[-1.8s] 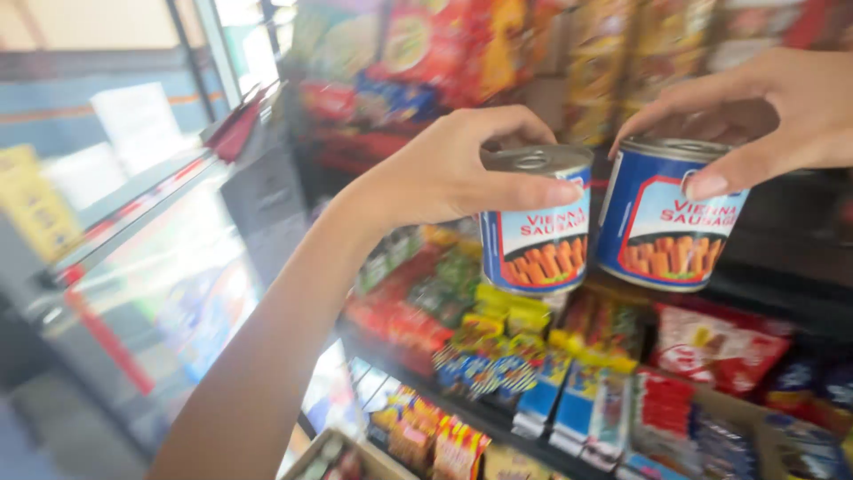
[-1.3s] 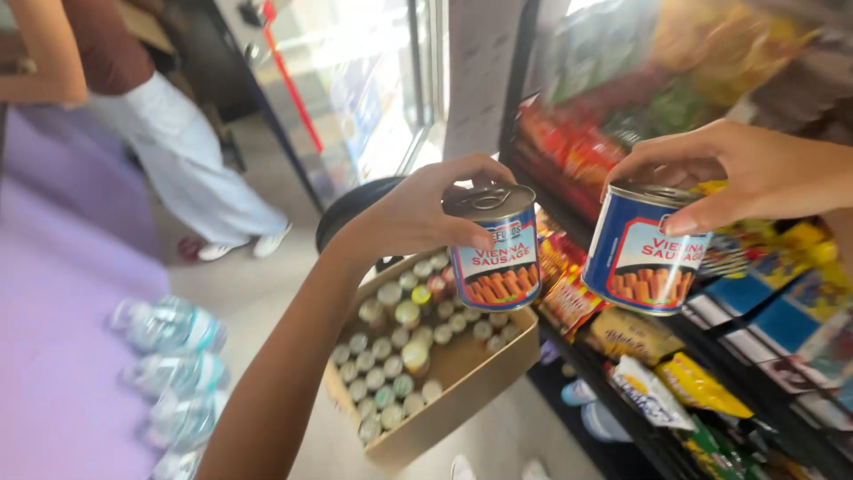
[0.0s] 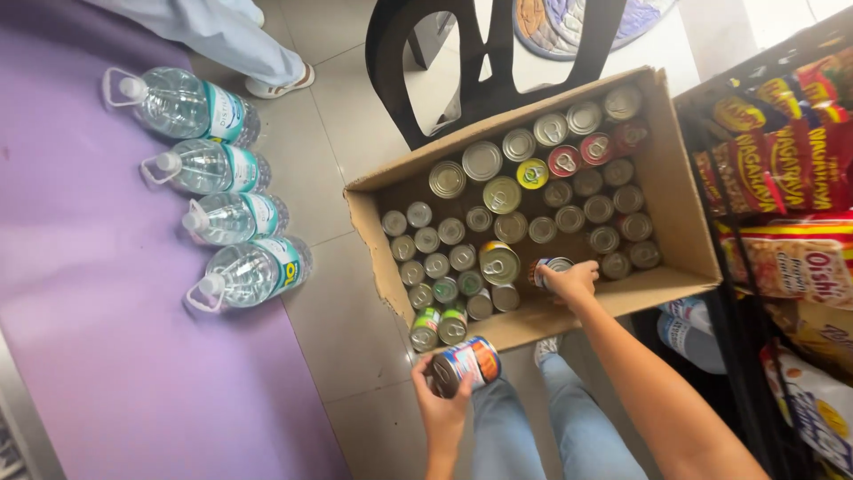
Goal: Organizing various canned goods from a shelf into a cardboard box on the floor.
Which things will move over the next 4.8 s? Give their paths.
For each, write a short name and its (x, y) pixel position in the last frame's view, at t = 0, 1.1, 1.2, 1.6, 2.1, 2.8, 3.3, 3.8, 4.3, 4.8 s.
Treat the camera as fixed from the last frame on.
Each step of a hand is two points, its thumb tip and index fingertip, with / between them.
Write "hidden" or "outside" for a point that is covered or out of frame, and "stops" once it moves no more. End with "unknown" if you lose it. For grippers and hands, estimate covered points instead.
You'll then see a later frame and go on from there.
dark blue Vienna sausage can: (464, 367) (556, 299) (566, 281) (545, 251) (543, 255) (545, 256) (545, 260) (548, 269) (546, 262) (547, 261)
dark blue Vienna sausage can: (550, 273) (532, 242) (532, 242) hidden hidden hidden hidden hidden hidden hidden
left hand: (468, 376)/(433, 356) (570, 325)/(548, 272) (566, 305)/(538, 250) (516, 277)/(515, 235) (518, 274)/(499, 233) (504, 268)/(501, 234) (504, 274)/(500, 238) (475, 310)/(458, 279) (473, 322)/(460, 295) (494, 300)/(485, 277)
right hand: (538, 268)/(588, 264) (564, 303)/(568, 279) (578, 279)/(582, 266) (558, 241)/(547, 239) (543, 237)/(555, 245) (548, 228)/(541, 246) (550, 234)/(541, 250) (573, 255)/(557, 260) (551, 261)/(557, 247) (551, 262)/(558, 252)

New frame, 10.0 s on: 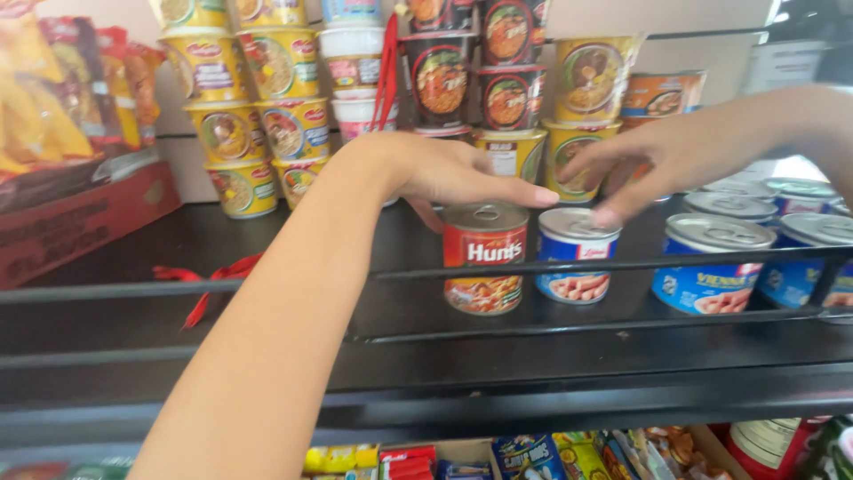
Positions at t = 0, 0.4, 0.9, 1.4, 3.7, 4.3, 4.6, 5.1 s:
red Hunt's can: (484, 257) (484, 257) (484, 257) (485, 263) hidden outside outside outside
blue Libby's Vienna sausage can: (577, 255) (576, 259) (576, 259) (576, 259) outside outside outside outside
blue Libby's Vienna sausage can: (710, 264) (696, 265) (614, 154) (582, 187) outside outside outside outside
left hand: (547, 205)/(497, 194) (547, 198)/(492, 181) (545, 195)/(486, 182) (533, 248)/(491, 201) unknown
right hand: (608, 230)/(575, 180) (724, 284)/(657, 235) (611, 173)/(585, 109) (590, 211)/(566, 146) outside outside outside outside

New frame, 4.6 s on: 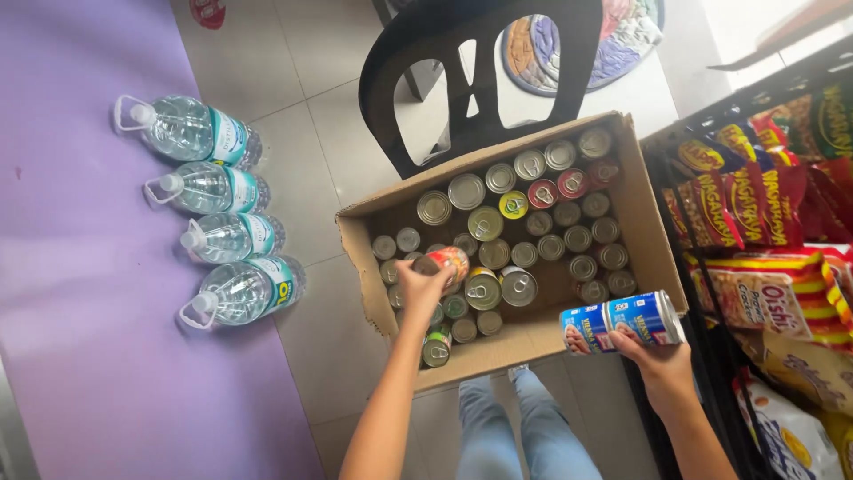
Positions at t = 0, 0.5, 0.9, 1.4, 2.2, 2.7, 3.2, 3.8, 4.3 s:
red Hunt's can: (443, 268) (502, 255) (519, 250) (513, 250) (492, 250) stops
blue Libby's Vienna sausage can: (586, 328) (587, 319) (590, 319) (583, 310) (575, 294) (531, 327) (484, 342) (514, 336) (565, 277)
blue Libby's Vienna sausage can: (645, 320) (641, 309) (642, 311) (633, 303) (608, 276) (600, 283) (544, 275) (532, 266) (532, 266)
left hand: (450, 267)/(413, 260) (506, 274)/(501, 232) (512, 254)/(527, 240) (505, 249)/(515, 246) (586, 317)/(569, 274) (549, 345)/(519, 304) (505, 356)/(472, 322) (529, 356)/(502, 314) (528, 304)/(519, 274)
right hand: (618, 337)/(626, 323) (616, 326)/(624, 311) (619, 326)/(628, 312) (609, 319)/(619, 304) (594, 298)/(600, 276) (604, 289)/(601, 268) (554, 294)/(540, 264) (550, 276)/(554, 265) (570, 274)/(566, 281)

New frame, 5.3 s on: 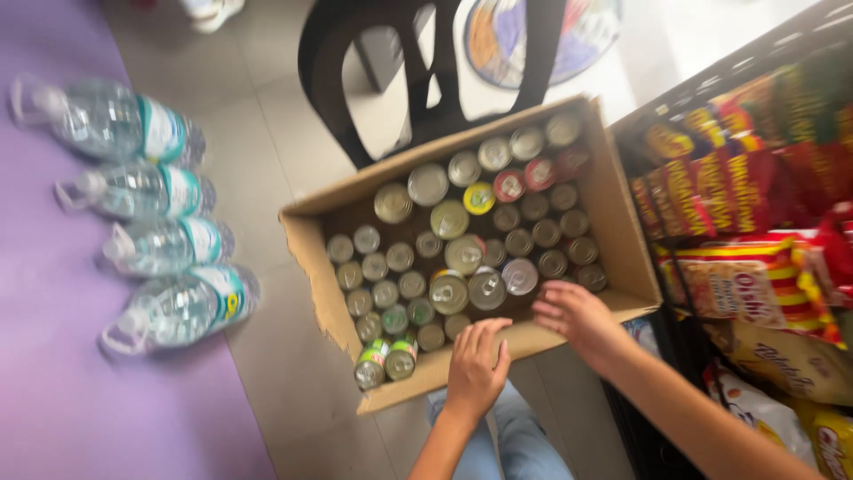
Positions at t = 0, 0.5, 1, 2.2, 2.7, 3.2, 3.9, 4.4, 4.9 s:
blue Libby's Vienna sausage can: hidden hidden hidden hidden hidden hidden (393, 435) (473, 358) (474, 350)
blue Libby's Vienna sausage can: hidden hidden hidden hidden hidden hidden (544, 337) (516, 317) (517, 315)
right hand: (554, 297)/(544, 291) (691, 386)/(662, 363) unknown

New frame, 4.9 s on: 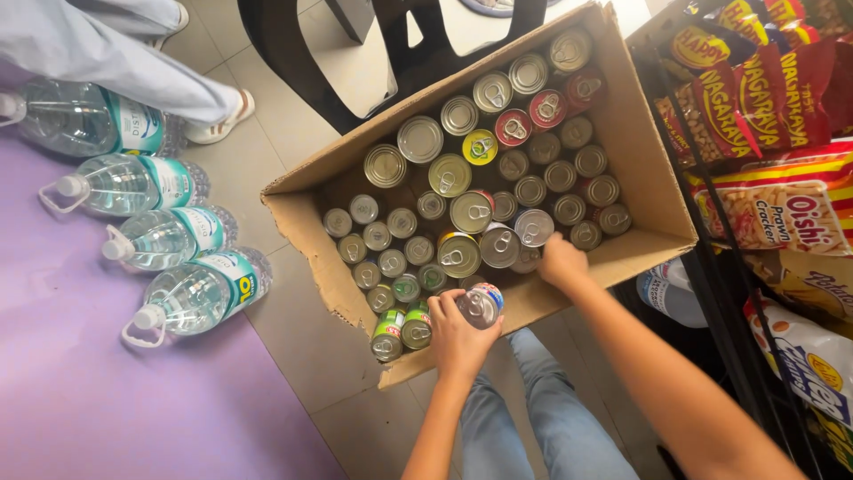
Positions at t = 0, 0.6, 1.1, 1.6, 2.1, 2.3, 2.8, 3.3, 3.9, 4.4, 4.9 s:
blue Libby's Vienna sausage can: (481, 304) (516, 264) (517, 259) (521, 260) (521, 260) hidden hidden hidden hidden hidden hidden
left hand: (501, 317)/(460, 293) (537, 272)/(487, 267) (524, 266)/(510, 257) (507, 339)/(499, 321) outside/(805, 477) outside unknown
right hand: (539, 259)/(557, 244) (556, 252)/(560, 238) (540, 257)/(539, 247) (607, 318)/(604, 294) outside unknown

